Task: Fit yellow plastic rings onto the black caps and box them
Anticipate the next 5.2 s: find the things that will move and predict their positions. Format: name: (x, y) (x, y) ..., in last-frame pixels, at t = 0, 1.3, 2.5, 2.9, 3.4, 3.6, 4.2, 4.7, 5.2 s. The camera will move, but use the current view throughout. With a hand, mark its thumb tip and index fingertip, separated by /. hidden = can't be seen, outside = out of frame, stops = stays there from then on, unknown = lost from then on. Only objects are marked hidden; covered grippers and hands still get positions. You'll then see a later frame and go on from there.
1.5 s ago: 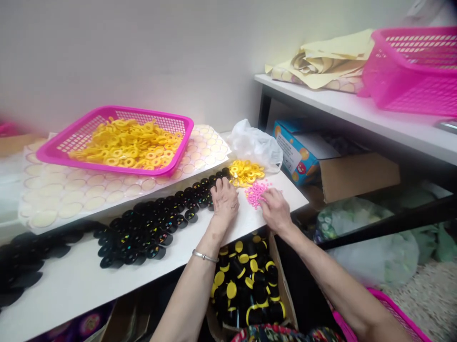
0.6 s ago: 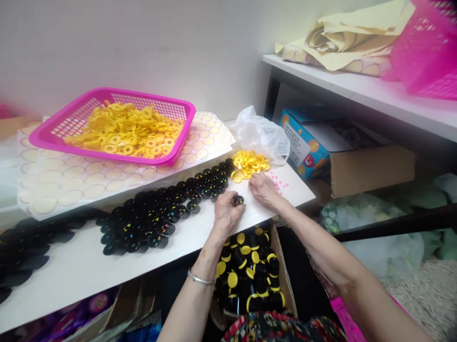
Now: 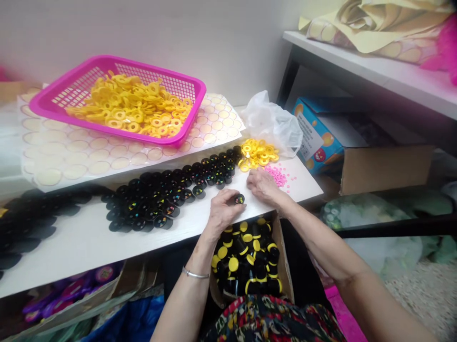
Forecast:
black cap: (239, 199) (237, 200) (237, 199) (237, 199) (237, 199) (237, 199) (240, 203) (241, 206) (243, 208)
yellow plastic ring with tab: hidden hidden (242, 164) (244, 166) (241, 214) (241, 208) (241, 198) (242, 202) (243, 203)
left hand: (245, 205)/(241, 195) (246, 205)/(243, 197) (246, 206)/(241, 197) (243, 202)/(235, 190) (241, 208)/(239, 208) (240, 206)/(238, 205) (236, 194)/(239, 195) (239, 195)/(243, 196) (240, 194)/(241, 197)
right hand: (252, 184)/(251, 188) (245, 186)/(247, 191) (247, 171)/(245, 172) (248, 169)/(249, 175) (239, 222)/(236, 211) (243, 215)/(236, 210) (240, 203)/(239, 201) (240, 194)/(237, 198) (241, 195)/(240, 197)

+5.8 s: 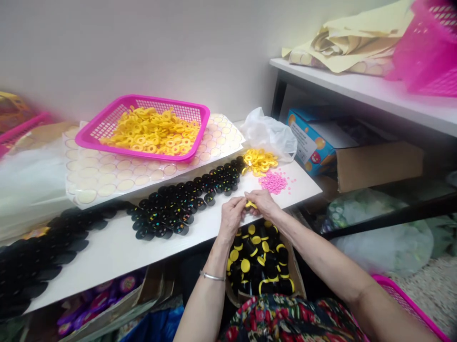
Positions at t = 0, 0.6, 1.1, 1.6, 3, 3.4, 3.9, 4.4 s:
yellow plastic ring with tab: (249, 204) (249, 203) (266, 229) (279, 247) hidden hidden hidden hidden
yellow plastic ring with tab: hidden hidden hidden hidden hidden hidden (246, 170) (243, 180)
left hand: (248, 199)/(248, 200) (257, 209)/(252, 200) (270, 234)/(268, 223) (278, 251)/(282, 244) (238, 258)/(237, 261) (234, 204)/(232, 199) (229, 194)/(228, 192) (241, 204)/(238, 198)
right hand: (244, 194)/(246, 201) (247, 191)/(249, 201) (289, 247)/(264, 220) (283, 266)/(266, 236) (259, 247)/(257, 235) (260, 174)/(257, 174) (252, 173)/(252, 173) (246, 180)/(247, 183)

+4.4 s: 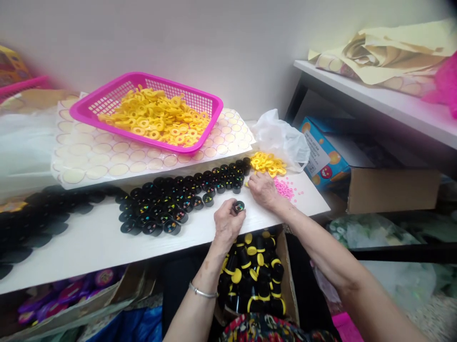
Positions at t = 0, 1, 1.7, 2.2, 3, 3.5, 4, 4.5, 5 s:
yellow plastic ring with tab: (247, 184) (252, 198) (253, 203) (253, 203) (251, 202) (250, 201) (239, 207) (241, 210) (241, 209)
left hand: (242, 211)/(240, 203) (245, 212)/(242, 206) (244, 211)/(240, 204) (245, 213)/(243, 206) (243, 213)/(245, 208) (245, 214)/(242, 205) (233, 206)/(235, 204) (239, 203)/(243, 205) (241, 202)/(242, 204)
right hand: (252, 185)/(251, 188) (249, 205)/(249, 202) (298, 207)/(296, 207) (271, 203)/(269, 207) (242, 206)/(240, 210) (251, 205)/(252, 205) (240, 211)/(239, 209) (240, 205)/(238, 205) (240, 200)/(241, 207)

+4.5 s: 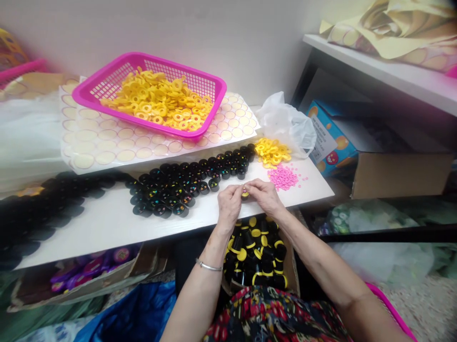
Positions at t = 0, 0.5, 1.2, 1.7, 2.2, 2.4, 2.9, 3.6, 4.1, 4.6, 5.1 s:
black cap: (245, 197) (245, 197) (244, 197) (246, 206) hidden hidden hidden hidden hidden hidden hidden
yellow plastic ring with tab: (245, 194) (245, 193) (244, 193) (246, 200) (268, 242) (266, 249) (258, 280) hidden hidden hidden hidden
left hand: (243, 187)/(246, 189) (245, 186)/(246, 189) (245, 184)/(244, 192) (257, 210)/(251, 200) (272, 248)/(271, 245) (271, 257)/(269, 254) (259, 293)/(260, 286) (246, 237)/(241, 239) (246, 174)/(240, 174) (248, 194)/(246, 185) (248, 196)/(248, 185)
right hand: (244, 188)/(242, 189) (244, 184)/(244, 191) (243, 183)/(245, 192) (260, 200)/(252, 198) (269, 260)/(256, 233) (262, 266)/(255, 245) (250, 300)/(245, 283) (288, 191)/(286, 192) (277, 166)/(274, 167) (307, 186)/(303, 186) (290, 191)/(288, 196)

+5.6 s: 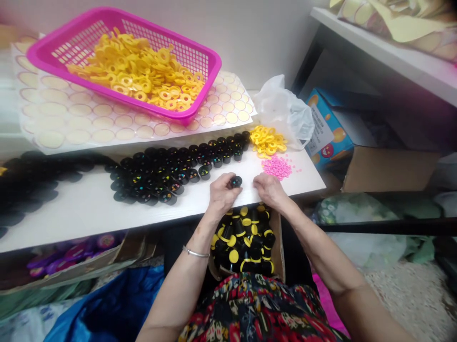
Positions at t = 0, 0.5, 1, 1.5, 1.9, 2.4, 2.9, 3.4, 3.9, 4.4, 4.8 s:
yellow plastic ring with tab: hidden hidden hidden hidden hidden (282, 150) (253, 197) (247, 194) (239, 181) (237, 183) (237, 185)
left hand: (240, 188)/(237, 176) (241, 189)/(240, 179) (238, 189)/(242, 182) (239, 188)/(240, 182) (238, 188)/(239, 180) (239, 185)/(232, 173) (250, 200)/(258, 194) (237, 197)/(245, 189) (230, 173)/(229, 179) (239, 176)/(234, 179) (237, 175)/(231, 177)
right hand: (258, 184)/(254, 187) (255, 184)/(252, 187) (241, 181)/(239, 186) (256, 161)/(254, 165) (276, 151)/(274, 152) (284, 153)/(280, 156) (254, 197)/(253, 200) (242, 203)/(240, 194) (233, 187)/(236, 181) (237, 178)/(234, 178) (236, 174)/(234, 180)

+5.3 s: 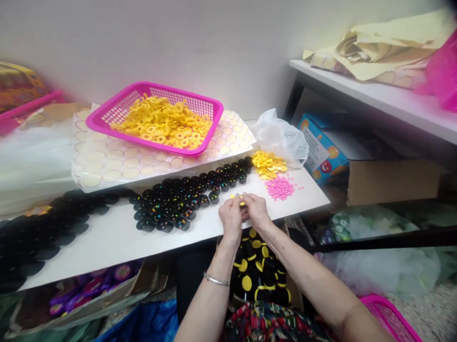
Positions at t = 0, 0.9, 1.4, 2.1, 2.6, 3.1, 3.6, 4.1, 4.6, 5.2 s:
yellow plastic ring with tab: (241, 202) (251, 221) (263, 249) (271, 268) hidden hidden hidden hidden hidden hidden
left hand: (242, 195)/(242, 202) (259, 232)/(255, 218) (266, 258)/(268, 251) (229, 211)/(228, 205) (219, 197)/(216, 198) (240, 199)/(235, 191) (245, 205)/(240, 198) (241, 206)/(242, 200) (243, 206)/(242, 199) (245, 206)/(240, 198)
right hand: (242, 193)/(241, 200) (253, 203)/(250, 216) (265, 266)/(247, 247) (269, 281)/(262, 251) (298, 182)/(293, 182) (304, 185)/(301, 187) (255, 199)/(255, 201) (239, 200)/(237, 204) (242, 199)/(239, 201) (264, 176)/(265, 177)

